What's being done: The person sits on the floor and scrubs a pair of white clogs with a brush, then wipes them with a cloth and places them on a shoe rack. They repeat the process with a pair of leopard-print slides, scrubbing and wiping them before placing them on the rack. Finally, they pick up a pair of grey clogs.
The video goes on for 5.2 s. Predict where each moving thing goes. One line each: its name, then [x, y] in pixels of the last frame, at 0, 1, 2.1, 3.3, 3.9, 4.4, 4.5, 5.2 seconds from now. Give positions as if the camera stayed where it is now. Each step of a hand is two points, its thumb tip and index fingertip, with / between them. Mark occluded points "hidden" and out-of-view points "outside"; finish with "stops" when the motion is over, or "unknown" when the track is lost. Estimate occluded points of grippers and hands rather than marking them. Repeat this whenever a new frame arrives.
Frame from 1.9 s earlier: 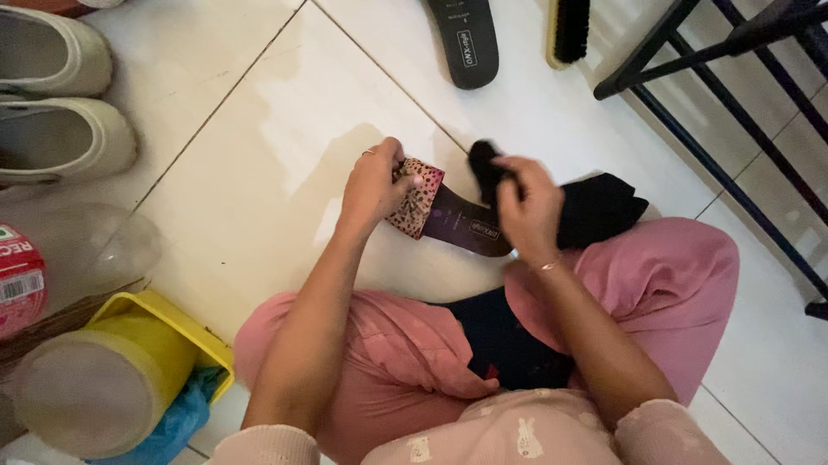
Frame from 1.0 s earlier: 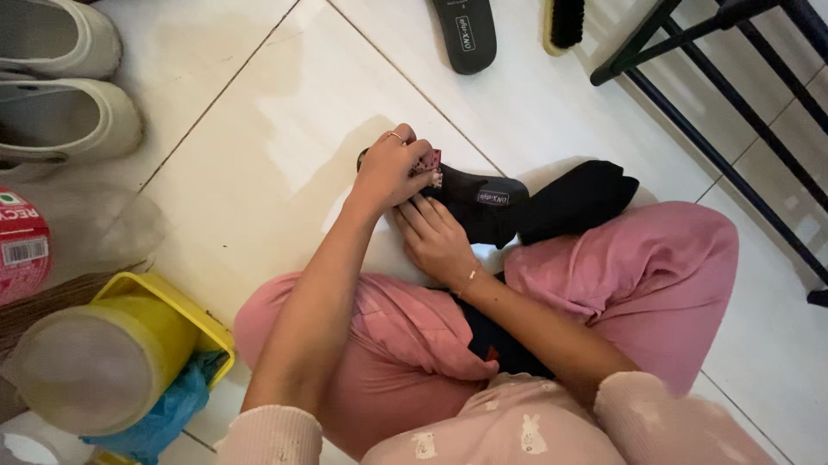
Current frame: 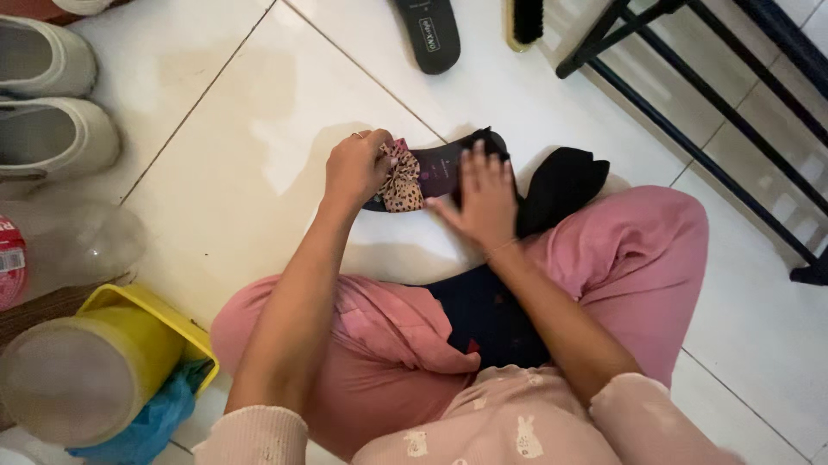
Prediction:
leopard-print slide: [424, 173] [405, 186] [410, 137] [416, 135] [420, 122] [397, 102] [386, 97] [390, 83]
black cloth: [543, 191] [561, 250] [527, 115] [542, 138] [556, 123] [533, 149] [530, 153] [512, 161]
left hand: [391, 160]/[387, 145] [378, 220]/[393, 175] [399, 156]/[425, 126] [391, 151]/[418, 124] [403, 82]/[405, 136] [377, 64]/[380, 113] [370, 58]/[371, 101] [345, 28]/[373, 60]
right hand: [430, 207]/[463, 158] [489, 162]/[489, 150] [428, 150]/[418, 135] [479, 116]/[472, 96] [446, 149]/[436, 122] [424, 187]/[420, 177] [417, 196]/[413, 189] [444, 155]/[432, 132]

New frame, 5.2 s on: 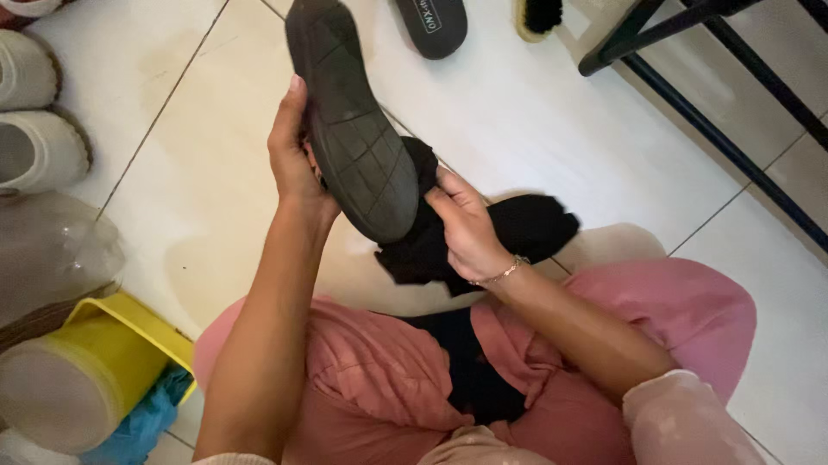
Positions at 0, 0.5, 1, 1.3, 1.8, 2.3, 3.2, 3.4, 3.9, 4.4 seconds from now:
leopard-print slide: [352, 127] [414, 179] [386, 143] [364, 133] [378, 144] [387, 148] [386, 152] stops
black cloth: [481, 239] [465, 222] [465, 222] [510, 202] [480, 201] stops
yellow and blue shoe brush: [538, 17] [538, 17] [538, 17] [538, 17] outside [496, 38] [415, 110] [445, 91] [379, 153] [391, 171]
left hand: [295, 67]/[331, 102] [386, 154]/[362, 204] [417, 180]/[371, 182] [396, 175]/[375, 168] [390, 193]/[382, 110] [394, 206]/[356, 113] [394, 208]/[359, 135] [396, 209]/[358, 125] [388, 174]/[358, 115] [387, 210]/[356, 123]
right hand: [430, 187]/[419, 159] [473, 140]/[464, 101] [495, 143]/[475, 111] [562, 125]/[571, 94] [502, 18]/outside [491, 67]/[539, 18] [427, 129]/[414, 110] [440, 116]/[446, 75] [391, 160]/[380, 123] [408, 196]/[390, 165]

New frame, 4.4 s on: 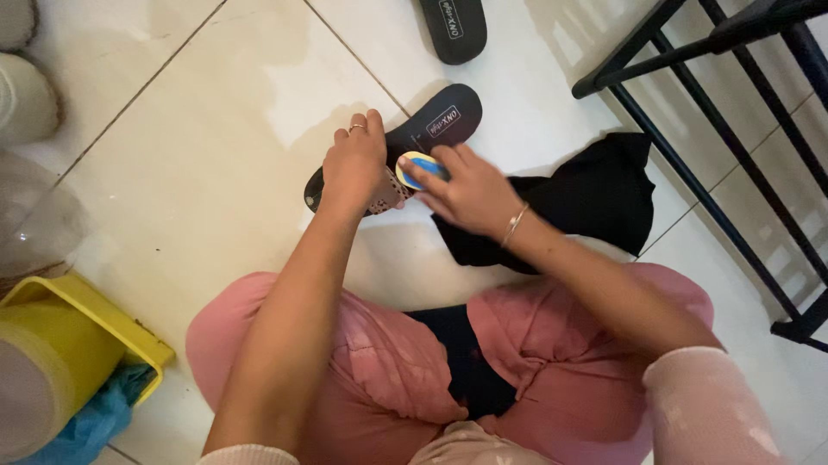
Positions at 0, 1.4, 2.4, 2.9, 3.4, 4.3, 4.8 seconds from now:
leopard-print slide: [393, 152] [371, 118] [372, 141] stops
yellow and blue shoe brush: [426, 172] [501, 177] [474, 173] [454, 185] [445, 237] [488, 191] [454, 136]
left hand: [393, 211]/[370, 120] [405, 124]/[368, 144] [386, 145]/[386, 114] [396, 156]/[380, 139] [389, 157]/[379, 136] [365, 172]/[371, 129] [348, 193]/[371, 112]
right hand: [423, 199]/[411, 166] [481, 195]/[491, 155] [451, 191]/[462, 159] [436, 209]/[450, 176] [441, 259]/[430, 226] [470, 200]/[472, 161] [440, 160]/[437, 120]

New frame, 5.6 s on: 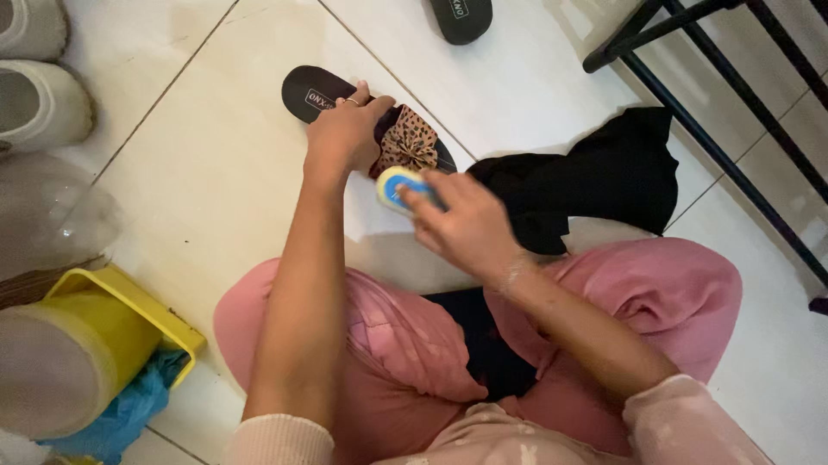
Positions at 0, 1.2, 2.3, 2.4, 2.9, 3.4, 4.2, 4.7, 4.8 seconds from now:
leopard-print slide: [375, 127] [372, 141] [419, 180] [426, 169] [427, 170] [411, 163] [421, 177] [426, 181] [432, 185]
yellow and blue shoe brush: [413, 194] [471, 205] [429, 180] [437, 163] [437, 190] [421, 190] [451, 206] [448, 208] [458, 212]
left hand: [361, 154]/[389, 99] [361, 131]/[370, 115] [391, 151]/[386, 153] [388, 156]/[386, 157] [397, 146]/[415, 95] [382, 114]/[396, 66] [355, 180]/[387, 113] [365, 188]/[399, 123] [372, 190]/[407, 123]
right hand: [419, 218]/[401, 187] [468, 227]/[469, 191] [425, 220]/[433, 176] [430, 190]/[434, 151] [431, 227]/[431, 185] [425, 222]/[414, 181] [464, 239]/[451, 210] [448, 234]/[433, 205] [466, 243]/[453, 215]

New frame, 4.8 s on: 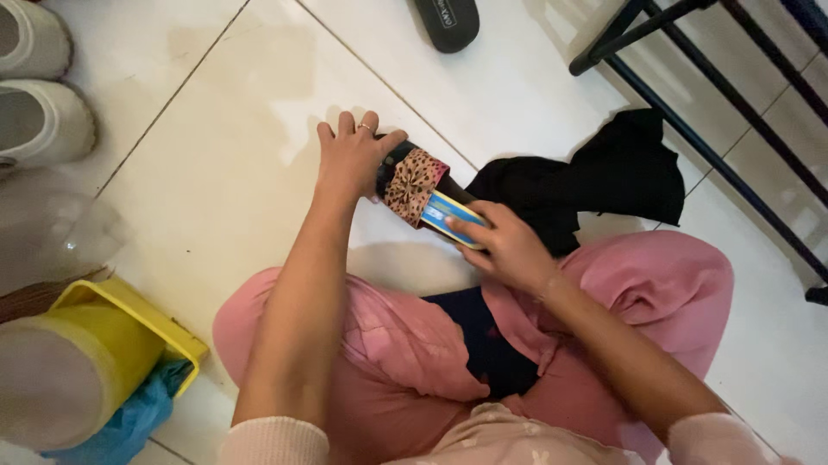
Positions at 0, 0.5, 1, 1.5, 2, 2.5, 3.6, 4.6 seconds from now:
leopard-print slide: [427, 194] [426, 192] [427, 186] [426, 187] [407, 156] [396, 140] [399, 147] [364, 79]
yellow and blue shoe brush: [453, 218] [446, 207] [452, 208] [463, 191] [503, 163] [496, 143] [459, 180] [402, 182]
left hand: [369, 201]/[401, 135] [365, 197]/[401, 137] [365, 189]/[395, 130] [395, 224]/[444, 134] [377, 153]/[391, 125] [361, 129]/[376, 114] [393, 178]/[382, 130] [305, 89]/[369, 93]
right hand: [462, 248]/[448, 221] [434, 233]/[433, 206] [450, 234]/[445, 208] [448, 226]/[466, 202] [486, 190]/[515, 151] [482, 153]/[501, 116] [443, 205]/[463, 164] [408, 217]/[411, 167]

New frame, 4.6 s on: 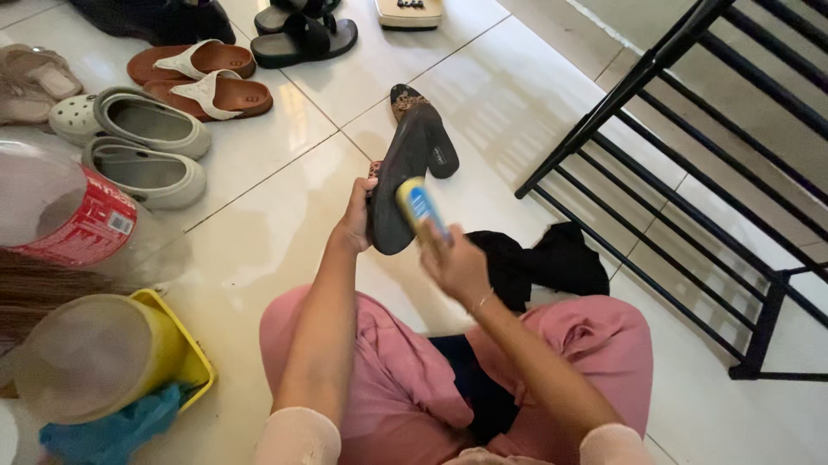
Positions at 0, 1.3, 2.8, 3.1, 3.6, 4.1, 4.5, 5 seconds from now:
leopard-print slide: [402, 178] [391, 207] [389, 190] [388, 188] [389, 187] [453, 162] [621, 198] [784, 234]
leopard-print slide: [431, 132] [431, 132] [414, 148] [413, 149] [417, 152] [515, 137] [733, 196] outside
yellow and blue shoe brush: [424, 214] [481, 196] [507, 181] stops
left hand: [371, 178]/[402, 188] [372, 223]/[390, 211] [373, 197]/[364, 159] [374, 197]/[362, 159] [377, 195]/[362, 155] [393, 168]/[387, 145] [506, 216]/[505, 203] [716, 316]/[698, 253]
right hand: [422, 253]/[428, 216] [490, 202]/[495, 207] [447, 194]/[452, 158] [436, 200]/[440, 161] [394, 167]/[400, 163] [484, 156]/[492, 158] [661, 193]/[668, 201] outside

